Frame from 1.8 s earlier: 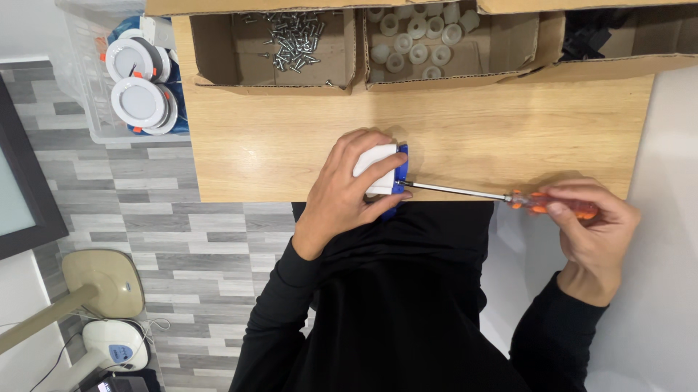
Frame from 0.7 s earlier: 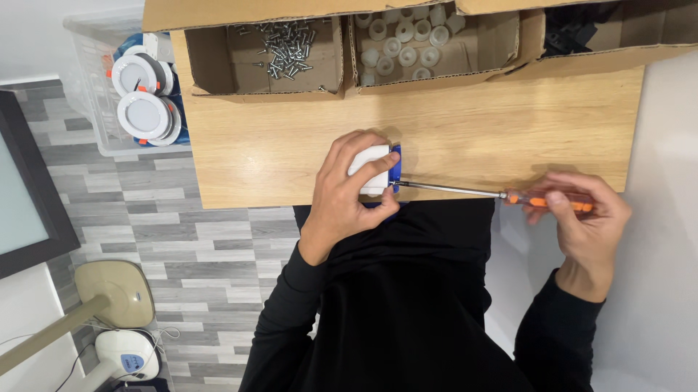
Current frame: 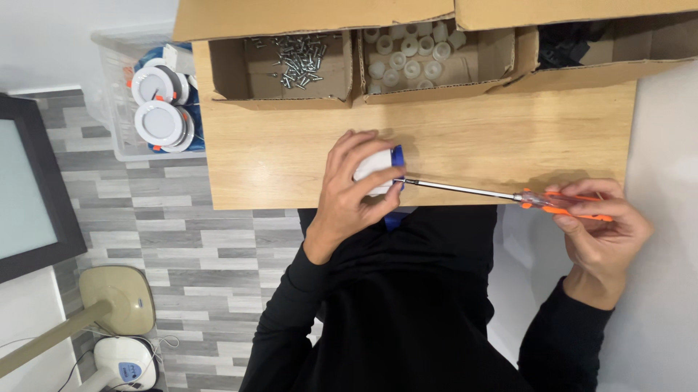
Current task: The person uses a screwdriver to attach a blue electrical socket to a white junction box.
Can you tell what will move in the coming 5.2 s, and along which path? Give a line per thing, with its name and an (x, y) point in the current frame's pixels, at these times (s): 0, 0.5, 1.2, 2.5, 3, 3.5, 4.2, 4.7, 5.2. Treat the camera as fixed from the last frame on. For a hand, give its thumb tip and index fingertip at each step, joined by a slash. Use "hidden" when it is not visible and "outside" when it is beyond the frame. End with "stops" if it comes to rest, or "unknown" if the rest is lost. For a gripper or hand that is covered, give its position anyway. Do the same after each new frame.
orange-handled screwdriver: (521, 198) (540, 178) (531, 185) (510, 197) (508, 193) (504, 196) stops
small silver screw: (398, 180) (345, 93) hidden hidden hidden hidden hidden hidden hidden
left hand: (402, 181)/(402, 172) (344, 105)/(332, 93) (404, 187)/(383, 146) (384, 179)/(401, 168) (383, 182)/(401, 169) (382, 183)/(401, 171) (383, 183)/(403, 169) (386, 183)/(403, 169) (389, 185)/(402, 169)
right hand: (559, 216)/(574, 211) (584, 198)/(597, 196) (584, 196)/(598, 185) (576, 200)/(558, 192) (543, 213)/(560, 205) (544, 206)/(553, 192) (536, 204)/(547, 194) (543, 195)/(544, 186) (544, 185)/(527, 198)

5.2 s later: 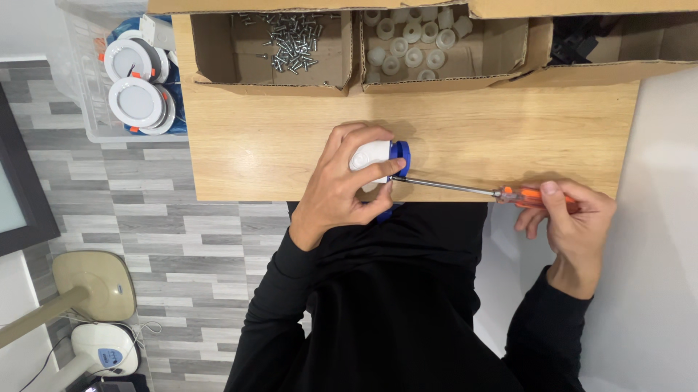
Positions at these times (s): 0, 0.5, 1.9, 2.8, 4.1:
orange-handled screwdriver: (498, 194) (499, 192) (501, 194) (500, 193) (525, 191)
small silver screw: (390, 177) (390, 177) (391, 177) (390, 177) (309, 69)
left hand: (388, 179)/(403, 163) (388, 176)/(403, 162) (391, 174)/(403, 162) (393, 174)/(403, 163) (311, 72)/(297, 60)
right hand: (545, 182)/(526, 194) (557, 199)/(540, 181) (554, 185)/(534, 189) (540, 204)/(541, 193) (566, 214)/(576, 209)

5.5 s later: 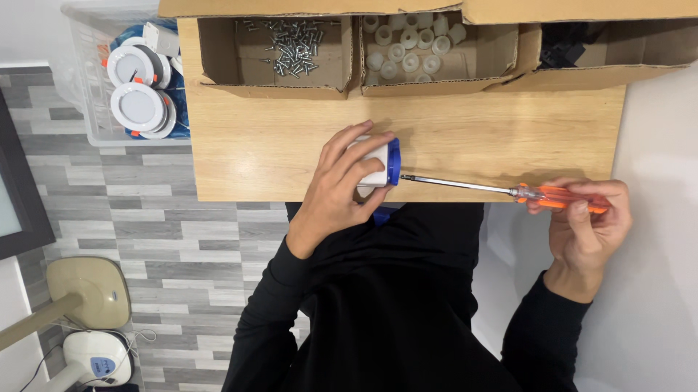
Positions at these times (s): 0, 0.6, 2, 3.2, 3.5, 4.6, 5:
orange-handled screwdriver: (514, 192) (506, 192) (493, 196) (492, 193) (498, 186) (500, 192) (496, 192)
blue electrical socket: (394, 161) (397, 159) (400, 159) (406, 172) (407, 159) (406, 153) (403, 153)
left hand: (393, 181)/(382, 172) (386, 179)/(398, 164) (396, 178)/(403, 164) (401, 187)/(408, 172) (403, 175)/(408, 161) stops
right hand: (578, 203)/(576, 194) (562, 200)/(567, 190) (534, 197)/(530, 202) (532, 199)/(531, 191) (529, 205)/(546, 199) (533, 192)/(544, 181) (562, 174)/(534, 173)

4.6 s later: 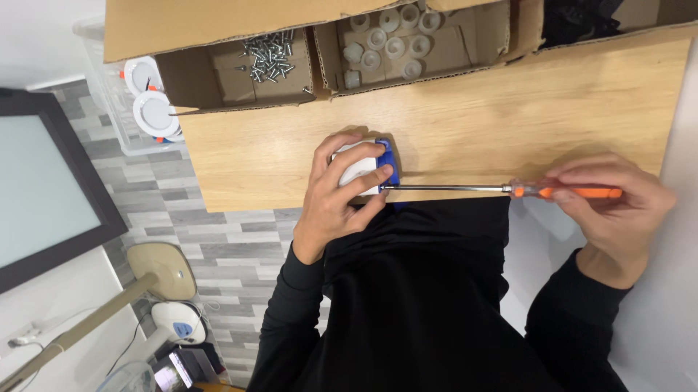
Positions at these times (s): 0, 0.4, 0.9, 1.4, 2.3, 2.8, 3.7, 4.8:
orange-handled screwdriver: (508, 188) (505, 188) (510, 182) (509, 181) (507, 189) (510, 189) (516, 192) (527, 168)
blue electrical socket: (387, 162) (383, 164) (381, 166) (382, 166) (382, 166) (383, 167) (383, 169) (378, 177)
white junction box: (359, 169) (354, 170) (352, 172) (354, 172) (353, 172) (354, 173) (354, 175) (349, 182)
small silver screw: (383, 187) (384, 184) (386, 184) (385, 184) (386, 183) (386, 183) (388, 180) (308, 143)
left hand: (387, 181)/(389, 169) (378, 185)/(385, 171) (374, 188)/(381, 176) (374, 188)/(382, 177) (376, 188)/(382, 176) (378, 187)/(383, 177) (381, 186)/(383, 177) (307, 151)/(293, 148)
right hand: (547, 188)/(561, 174) (582, 167)/(551, 162) (550, 194)/(577, 173) (548, 191)/(573, 172) (565, 172)/(552, 172) (547, 203)/(564, 188) (557, 211)/(571, 207) (568, 191)/(588, 192)

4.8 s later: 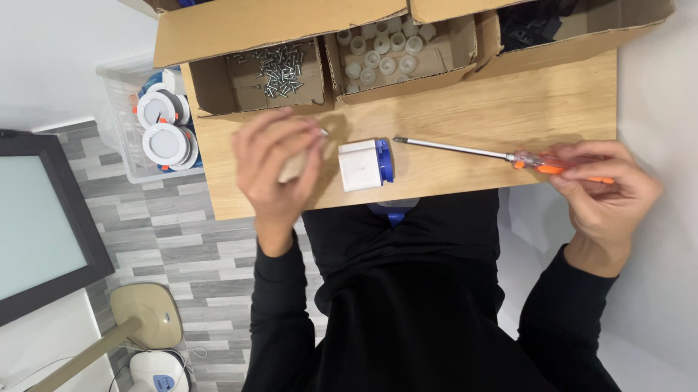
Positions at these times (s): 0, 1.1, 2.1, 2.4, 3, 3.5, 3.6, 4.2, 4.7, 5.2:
orange-handled screwdriver: (510, 158) (475, 130) (473, 123) (473, 123) (473, 123) (473, 123) (473, 123) (478, 121) (516, 102) (465, 11)
blue electrical socket: (384, 160) (389, 165) (380, 175) (411, 197) (403, 190) (208, 177) (199, 196) outside outside outside
white junction box: (359, 166) (370, 170) (367, 154) stops
black rubber gasket: hidden hidden hidden (421, 195) (417, 183) (593, 55) (631, 23) hidden hidden hidden
left hand: (322, 140)/(312, 134) (408, 182)/(391, 139) (402, 208)/(378, 179) (421, 227)/(412, 200) (415, 222)/(399, 188) (194, 249)/(141, 176) (164, 285)/(132, 191) outside/(52, 299) unknown
right hand: (548, 174)/(565, 173) (500, 140)/(513, 133) (505, 140)/(509, 129) (425, 177)/(416, 166) (435, 167)/(431, 168) (657, 60)/(653, 64) (668, 33)/(650, 27) (449, 126)/(453, 118) (510, 106)/(507, 94) outside

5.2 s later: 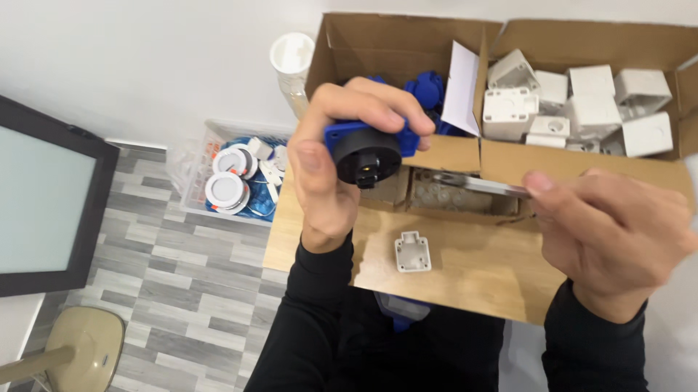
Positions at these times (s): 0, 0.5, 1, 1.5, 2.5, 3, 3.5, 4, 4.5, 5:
orange-handled screwdriver: (529, 193) (518, 181) (535, 170) (523, 174) (519, 187) (517, 174) (528, 176) (517, 183) (504, 179) (594, 154)
blue electrical socket: (369, 149) (402, 144) (431, 130) (412, 133) (418, 139) (423, 128) (405, 125) (415, 131) (416, 126) (366, 109)
left hand: (312, 148)/(390, 127) (392, 121)/(433, 127) (436, 94)/(463, 117) (426, 104)/(446, 127) (412, 107)/(447, 122) (422, 86)/(448, 115) (402, 96)/(432, 103) (405, 97)/(437, 108) (408, 88)/(433, 109) (339, 88)/(377, 77)
right hand: (536, 183)/(532, 186) (537, 159)/(508, 170) (550, 151)/(526, 161) (531, 157)/(519, 159) (517, 169)/(509, 166) (512, 154)/(499, 156) (516, 168)/(515, 149) (500, 173)/(501, 158) (485, 177)/(480, 156) (571, 157)/(574, 135)

